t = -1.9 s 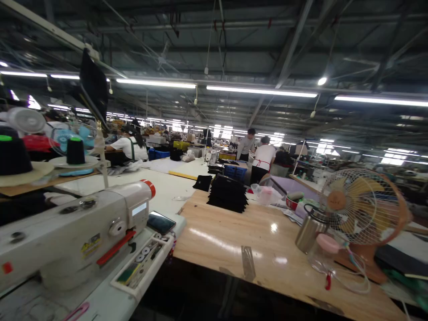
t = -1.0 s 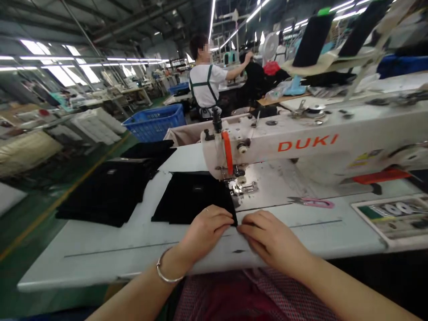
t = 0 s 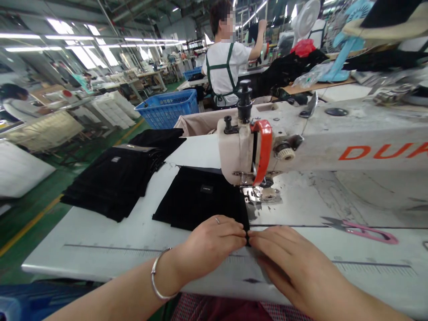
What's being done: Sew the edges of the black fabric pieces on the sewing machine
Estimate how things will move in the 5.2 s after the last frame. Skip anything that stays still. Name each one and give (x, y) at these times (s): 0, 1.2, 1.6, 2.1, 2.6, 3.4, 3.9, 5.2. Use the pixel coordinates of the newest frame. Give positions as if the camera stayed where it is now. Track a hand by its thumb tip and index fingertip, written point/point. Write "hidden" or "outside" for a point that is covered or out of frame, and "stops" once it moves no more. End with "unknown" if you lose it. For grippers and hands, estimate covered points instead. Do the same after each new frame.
black fabric piece with label and zipper strip: (202, 200) (199, 171) (198, 170) (198, 169) (240, 270) (230, 255) (220, 249) (220, 265)
left hand: (242, 247)/(250, 244) (236, 196)/(241, 196) (235, 192)/(240, 192) (223, 190)/(236, 186) (236, 238)/(239, 237) (234, 212)/(248, 204) (231, 205)/(245, 201) outside
right hand: (265, 258)/(248, 249) (252, 211)/(244, 200) (252, 209)/(245, 200) (258, 209)/(248, 204) (258, 220)/(252, 220) (262, 220)/(249, 214) (257, 222)/(244, 217) outside

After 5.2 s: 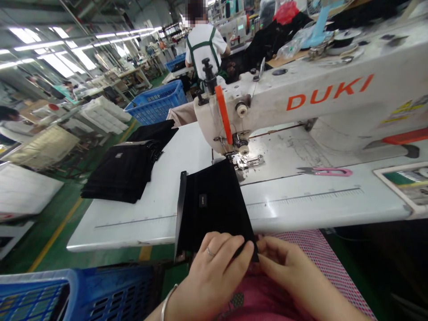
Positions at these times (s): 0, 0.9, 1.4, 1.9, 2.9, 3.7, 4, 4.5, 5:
black fabric piece with label and zipper strip: (215, 210) (217, 207) (215, 206) (209, 194) (202, 162) (198, 143) (197, 142) (196, 143) (209, 207)
left hand: (238, 261)/(253, 247) (242, 261)/(256, 254) (242, 256)/(252, 251) (235, 234)/(245, 220) (226, 187)/(234, 185) (220, 162)/(229, 162) (221, 162)/(228, 162) (220, 166)/(224, 161) (228, 184)/(235, 171)
right hand: (253, 257)/(254, 262) (252, 267)/(264, 274) (266, 261)/(254, 255) unknown

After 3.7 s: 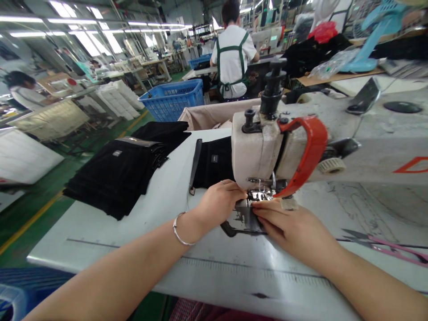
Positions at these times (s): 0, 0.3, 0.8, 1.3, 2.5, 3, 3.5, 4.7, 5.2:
black fabric piece with label and zipper strip: (215, 164) (215, 162) (213, 164) (219, 272) hidden hidden (231, 297) (213, 246) (210, 211)
left hand: (239, 196)/(250, 198) (240, 195)/(249, 198) (239, 203)/(245, 196) (249, 237)/(262, 219) unknown
right hand: (264, 219)/(254, 214) (263, 218)/(253, 216) (277, 210)/(272, 206) (278, 210)/(275, 207) unknown

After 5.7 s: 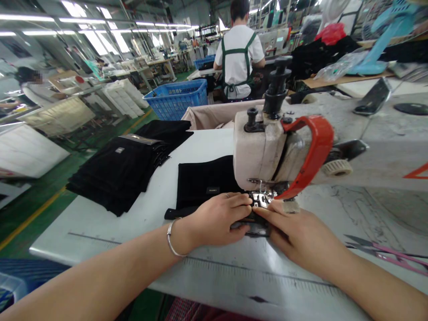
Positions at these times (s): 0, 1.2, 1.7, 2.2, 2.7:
black fabric piece with label and zipper strip: (211, 185) (213, 181) (212, 176) (213, 175) (206, 178)
left hand: (249, 228)/(254, 213) (250, 213)/(255, 215) (248, 202)/(253, 203) stops
right hand: (271, 227)/(254, 211) (265, 222)/(261, 220) (267, 214)/(261, 209) (268, 213)/(259, 208) (271, 214)/(259, 210)

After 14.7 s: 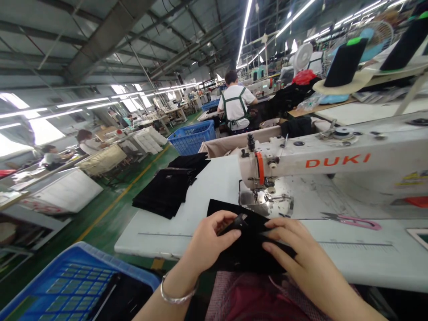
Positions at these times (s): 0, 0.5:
black fabric piece with label and zipper strip: (247, 239) (253, 283)
left hand: (239, 232)/(240, 223) (236, 250)/(234, 242)
right hand: (267, 245)/(266, 241) (279, 269)/(275, 263)

